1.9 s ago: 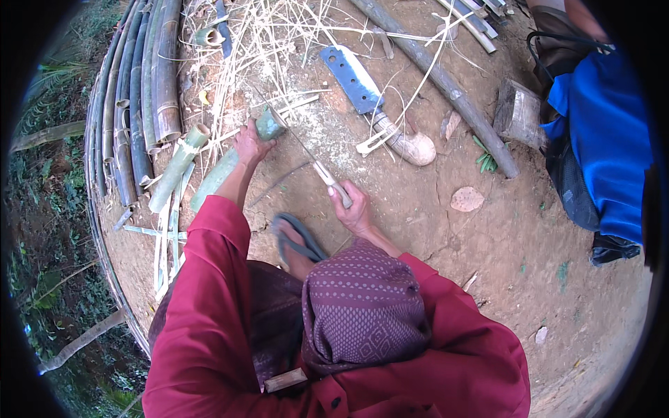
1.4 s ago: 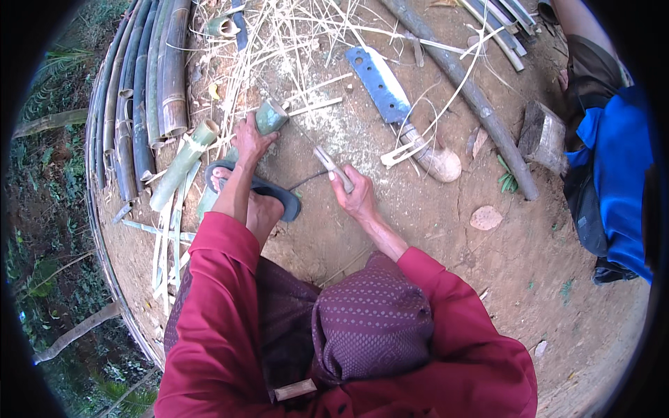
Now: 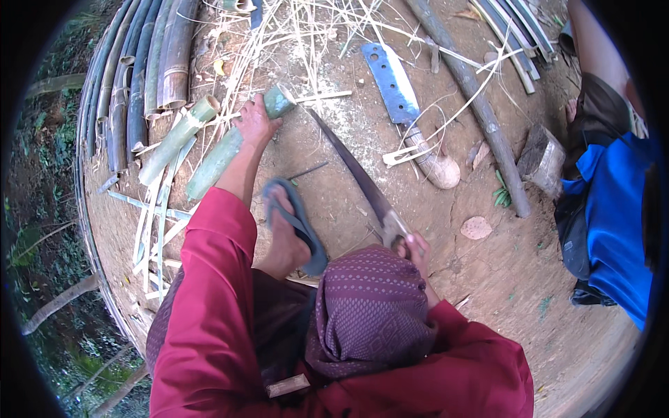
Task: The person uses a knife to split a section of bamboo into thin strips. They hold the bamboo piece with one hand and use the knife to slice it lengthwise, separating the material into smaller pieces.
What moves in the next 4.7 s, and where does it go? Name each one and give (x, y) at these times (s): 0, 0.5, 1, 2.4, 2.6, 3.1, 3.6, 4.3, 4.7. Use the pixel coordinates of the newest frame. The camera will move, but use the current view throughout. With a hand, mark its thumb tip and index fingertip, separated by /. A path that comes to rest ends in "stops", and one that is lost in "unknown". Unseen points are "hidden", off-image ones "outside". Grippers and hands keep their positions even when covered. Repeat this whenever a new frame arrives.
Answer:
hand saw with wooden handle: (364, 183) (414, 228) (390, 220) stops
large knife with holes in the blade: (405, 110) (405, 110) (405, 110) (405, 110) (405, 110) (405, 110) (404, 118) (508, 142) outside
green bamboo section: (232, 144) (184, 140) (185, 86) (179, 122) (165, 130) (185, 100) (128, 129) (92, 144) (94, 167)
left hand: (279, 123)/(259, 99) (208, 90)/(187, 65) (107, 69)/(101, 65) (91, 120)/(95, 111) (82, 129)/(81, 119) (95, 108)/(83, 104) (65, 129)/(58, 113) (52, 133)/(55, 90) (54, 146)/(54, 113)
right hand: (405, 234)/(399, 241) (463, 287)/(473, 280) (450, 229)/(468, 214) (444, 277)/(460, 260) (444, 288)/(459, 271) (442, 204)/(451, 191) (409, 200)/(426, 168) outside/(522, 409) (41, 312)/(56, 238)

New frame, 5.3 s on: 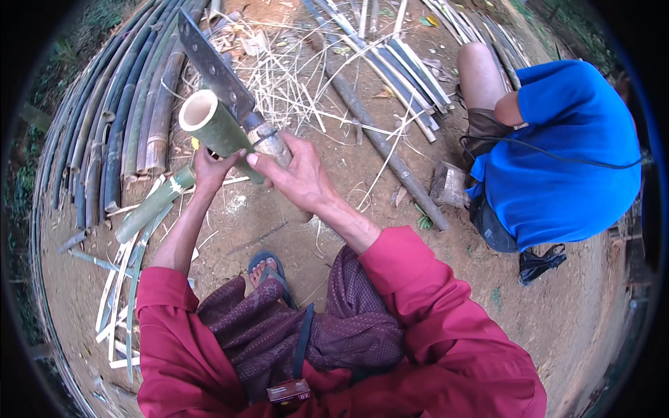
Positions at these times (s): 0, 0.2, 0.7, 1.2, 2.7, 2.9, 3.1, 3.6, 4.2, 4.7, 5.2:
large knife with holes in the blade: (238, 101) (320, 89) (361, 166) (360, 153) (352, 160) (358, 165) (358, 164) (356, 163) (318, 136) (225, 163) (210, 134)
green bamboo section: (225, 136) (232, 115) (328, 42) (406, 30) (218, 118) (184, 163) (185, 221) (182, 216) (197, 222) (205, 227) (179, 215)
left hand: (241, 152)/(222, 135) (234, 111)/(212, 103) (281, 22)/(270, 33) (356, 7)/(344, 21) (203, 94)/(189, 92) (180, 148)/(153, 151) (181, 214)/(155, 215) (191, 215)/(163, 210) (218, 228)/(184, 203) (230, 231)/(194, 208) (216, 228)/(170, 200)
right hand: (257, 162)/(266, 150) (330, 140)/(335, 135) (381, 191)/(386, 184) (387, 179)/(389, 172) (373, 195)/(375, 188) (380, 198)/(383, 190) (383, 199)/(388, 186) (390, 200)/(390, 190) (304, 251)/(317, 222) (200, 312)/(217, 275) (182, 315)/(200, 268)

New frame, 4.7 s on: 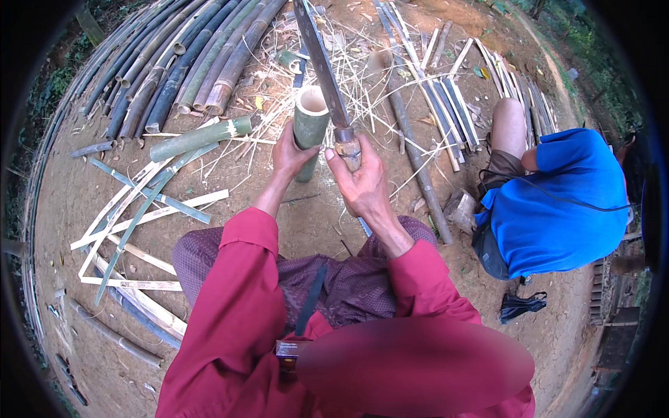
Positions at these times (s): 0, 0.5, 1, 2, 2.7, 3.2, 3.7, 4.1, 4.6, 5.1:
large knife with holes in the blade: (334, 102) (350, 75) (293, 102) (289, 127) (292, 161) (327, 163) (338, 203) (313, 116) (280, 87) (324, 86)
green bamboo section: (308, 134) (321, 105) (289, 123) (278, 120) (261, 108) (275, 107) (272, 104) (255, 98) (274, 99) (325, 106)
left hand: (321, 147)/(299, 121) (335, 127)/(306, 98) (218, 78)/(195, 68) (274, 77)/(276, 78) (266, 64)/(259, 55) (279, 52)/(274, 43) (277, 60)/(288, 45) (246, 65)/(248, 57) (258, 74)/(257, 75) (290, 78)/(288, 73)
right hand: (329, 155)/(343, 144) (347, 132)/(356, 122) (313, 154)/(323, 148) (306, 152)/(311, 146) (295, 183)/(302, 180) (326, 196)/(335, 196) (327, 232)/(337, 229) (300, 161)/(314, 150) (290, 134)/(298, 117) (339, 139)/(350, 126)

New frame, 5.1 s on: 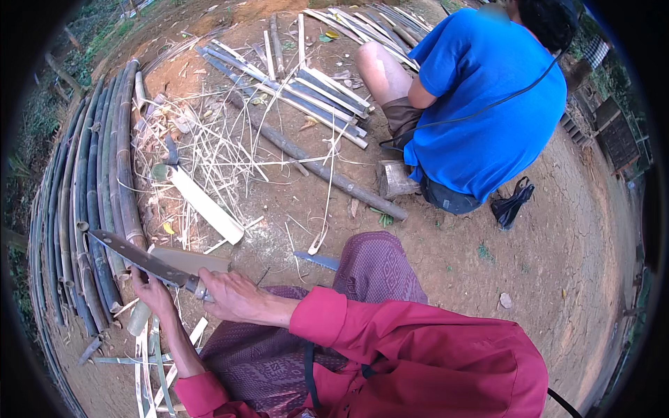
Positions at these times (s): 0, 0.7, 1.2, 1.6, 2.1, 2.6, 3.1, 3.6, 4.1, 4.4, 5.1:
large knife with holes in the blade: (165, 271) (171, 272) (173, 281) (155, 291) (159, 305) (157, 302) (150, 295) (168, 284) (160, 286) (166, 292) (159, 295)
green bamboo section: (188, 261) (184, 273) (171, 290) (161, 302) (163, 297) (159, 304) (159, 307) (165, 293) (169, 281) (162, 290) (164, 309)
left hand: (147, 265)/(143, 258) (155, 273)/(159, 275) (157, 281)/(159, 281) (150, 288)/(151, 288) (153, 293)/(151, 293) (146, 292)/(144, 289) (98, 267)/(86, 241) (129, 265)/(112, 251) (124, 267)/(108, 255) (127, 273)/(108, 264) (105, 287)/(93, 278)
right hand: (212, 301)/(212, 280) (224, 310)/(220, 284) (211, 310)/(207, 287) (191, 326)/(187, 304) (198, 330)/(190, 308) (194, 330)/(191, 305) (193, 329)/(190, 303) (208, 314)/(205, 297) (199, 315)/(196, 299) (200, 308)/(197, 295) (187, 307)/(189, 298)

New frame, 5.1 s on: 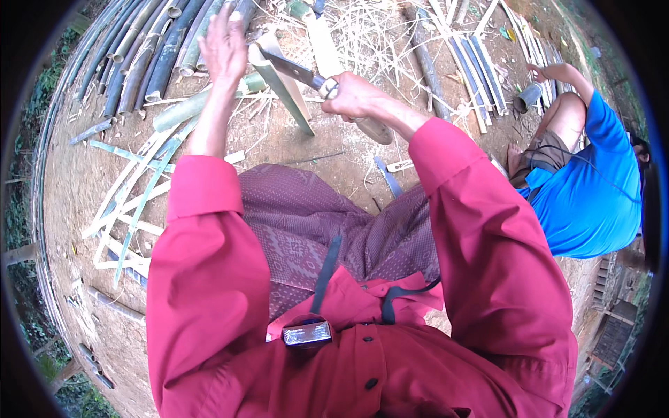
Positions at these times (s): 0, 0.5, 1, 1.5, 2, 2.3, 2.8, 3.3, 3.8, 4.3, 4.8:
large knife with holes in the blade: (300, 74) (351, 62) (324, 122) (334, 116) (407, 130) (427, 152) (417, 149) (298, 65) (295, 59) (286, 59) (288, 49)
green bamboo section: (286, 92) (323, 89) (359, 168) (350, 202) (361, 207) (356, 161) (295, 109) (293, 108) (296, 106) (287, 89) (276, 93)
left hand: (235, 21)/(223, 7) (286, 11)/(281, 22) (268, 107)/(255, 95) (369, 227)/(386, 210) (382, 251)/(402, 232) (379, 174)/(367, 130) (290, 82)/(287, 67) (297, 86)/(295, 80) (300, 84)/(296, 85) (281, 83)/(268, 75) (271, 55)/(260, 47)
right hand: (325, 107)/(330, 102) (397, 92)/(395, 73) (351, 146)/(357, 139) (345, 137)/(354, 134) (428, 146)/(429, 137) (446, 167)/(451, 161) (440, 173)/(443, 162) (317, 118)/(334, 100) (314, 114)/(333, 92) (312, 104)/(329, 91) (304, 94)/(313, 75)

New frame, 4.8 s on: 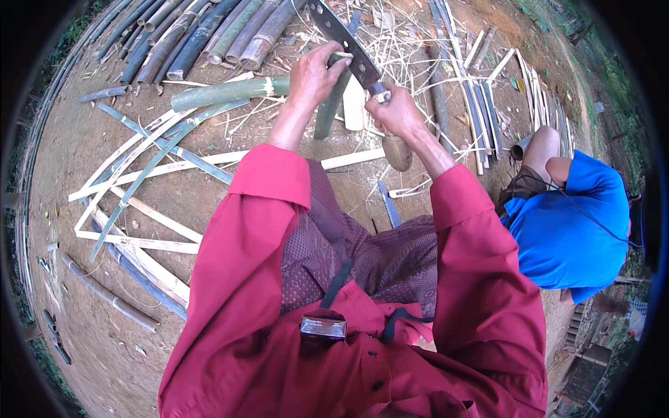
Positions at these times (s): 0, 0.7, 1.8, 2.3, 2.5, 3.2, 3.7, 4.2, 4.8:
large knife with holes in the blade: (360, 63) (403, 174) (439, 170) (439, 171) (437, 168) (428, 171) (447, 181) (465, 185) (404, 99)
green bamboo section: (330, 98) (337, 82) (422, 109) (410, 150) (403, 148) (389, 162) stops
half-round bamboo piece: (354, 104) (354, 104) (354, 104) (354, 104) (354, 104) (379, 68) (397, 78) (426, 100) (410, 105)
split bamboo strip: (353, 159) (353, 159) (353, 159) (395, 149) (393, 147) (381, 167) stops
split bamboo strip: hidden (401, 112) (430, 99) (426, 145) (420, 144) hidden hidden hidden hidden
left hand: (348, 62)/(339, 53) (345, 64)/(338, 58) (409, 128)/(404, 112) (388, 165)/(390, 145) (385, 166)/(389, 146) (350, 114)/(345, 113) (324, 80)/(324, 77) (340, 57)/(329, 65) (333, 53)/(323, 64)
right hand: (367, 104)/(372, 91) (394, 193)/(399, 198) (446, 189)/(446, 192) (446, 193)/(447, 195) (444, 192)/(445, 195) (439, 197)/(443, 199) (459, 204)/(461, 203) (476, 211)/(479, 207) (409, 155)/(409, 140)

